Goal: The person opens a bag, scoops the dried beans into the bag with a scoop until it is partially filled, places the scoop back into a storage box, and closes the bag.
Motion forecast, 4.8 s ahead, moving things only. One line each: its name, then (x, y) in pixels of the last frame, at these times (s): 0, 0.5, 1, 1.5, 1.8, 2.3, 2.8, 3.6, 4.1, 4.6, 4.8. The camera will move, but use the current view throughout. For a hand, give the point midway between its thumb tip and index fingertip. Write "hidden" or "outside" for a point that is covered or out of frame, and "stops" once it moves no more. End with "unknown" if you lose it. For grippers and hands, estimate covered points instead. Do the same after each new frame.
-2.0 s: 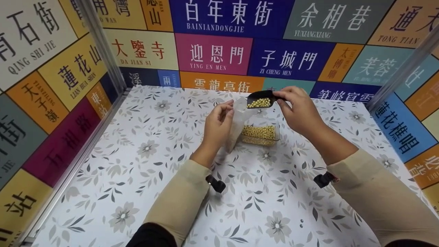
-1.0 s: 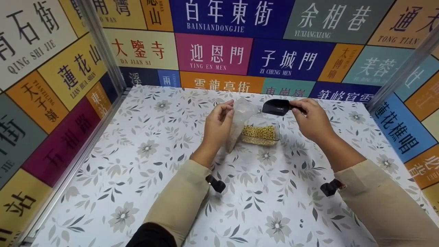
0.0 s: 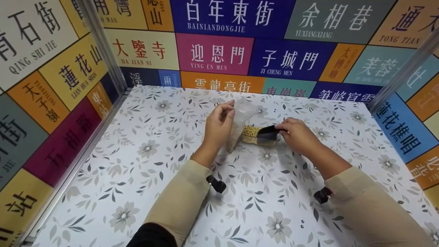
black plastic scoop: (270, 132) (271, 132) (268, 133) (261, 131) (258, 131) (257, 130) (261, 129) (275, 111) (274, 101) (265, 99) (263, 98)
right hand: (282, 127) (283, 125) (280, 125) (272, 127) (270, 127) (270, 125) (275, 124) (292, 109) (290, 97) (279, 93) (278, 93)

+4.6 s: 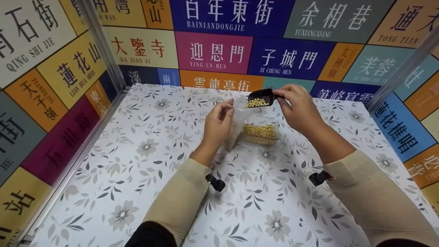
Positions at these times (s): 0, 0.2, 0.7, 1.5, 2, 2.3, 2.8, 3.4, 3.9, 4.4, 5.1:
black plastic scoop: (264, 97) (263, 97) (274, 99) (271, 124) (267, 126) (266, 125) (258, 124) (258, 123) (259, 122) (266, 119) (272, 100)
right hand: (279, 92) (277, 92) (289, 94) (283, 117) (279, 118) (278, 118) (269, 119) (270, 118) (272, 118) (281, 117) (288, 97)

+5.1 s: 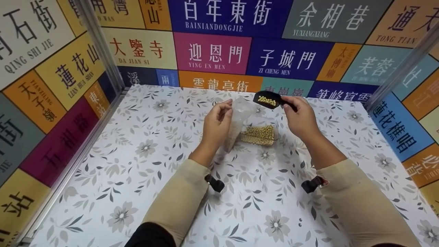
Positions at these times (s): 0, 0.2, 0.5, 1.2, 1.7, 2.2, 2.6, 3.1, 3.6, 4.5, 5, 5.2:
black plastic scoop: (271, 100) (268, 98) (264, 98) (265, 98) (276, 109) (270, 130) (269, 132) (266, 132) (258, 130) stops
right hand: (287, 98) (284, 95) (279, 94) (280, 94) (291, 106) (283, 123) (280, 124) (277, 124) (271, 125) stops

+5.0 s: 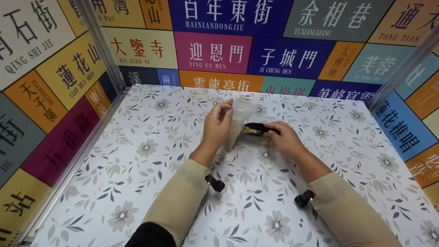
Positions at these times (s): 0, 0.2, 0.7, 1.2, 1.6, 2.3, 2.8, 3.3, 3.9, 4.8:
black plastic scoop: (257, 129) (257, 129) (258, 129) (265, 125) (272, 116) (266, 101) (260, 100) (276, 101) (273, 119) (262, 134)
right hand: (271, 125) (271, 125) (273, 125) (280, 122) (288, 112) (282, 95) (277, 94) (293, 96) (289, 115) (277, 128)

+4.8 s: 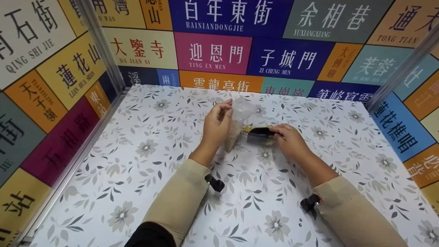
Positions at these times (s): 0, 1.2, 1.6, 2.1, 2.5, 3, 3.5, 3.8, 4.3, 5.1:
black plastic scoop: (262, 133) (282, 134) stops
clear plastic zip bag: (237, 122) (238, 123) (233, 123) (230, 124) (230, 124) (229, 130) (228, 132) stops
left hand: (236, 106) (236, 106) (227, 101) (227, 105) (229, 107) (226, 106) (224, 105) (222, 106) (222, 106) (232, 110)
right hand: (276, 128) (263, 109) (254, 109) (244, 116) (243, 117) (245, 117) (249, 117) (251, 116) (253, 115) (249, 116)

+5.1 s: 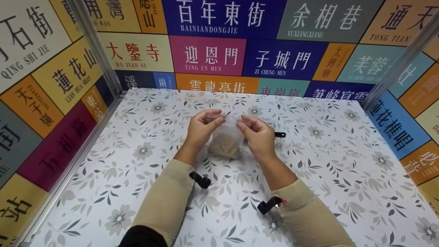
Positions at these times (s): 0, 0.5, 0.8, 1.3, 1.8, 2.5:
left hand: (227, 112) (228, 112) (232, 114) (234, 116) (232, 115) (213, 108)

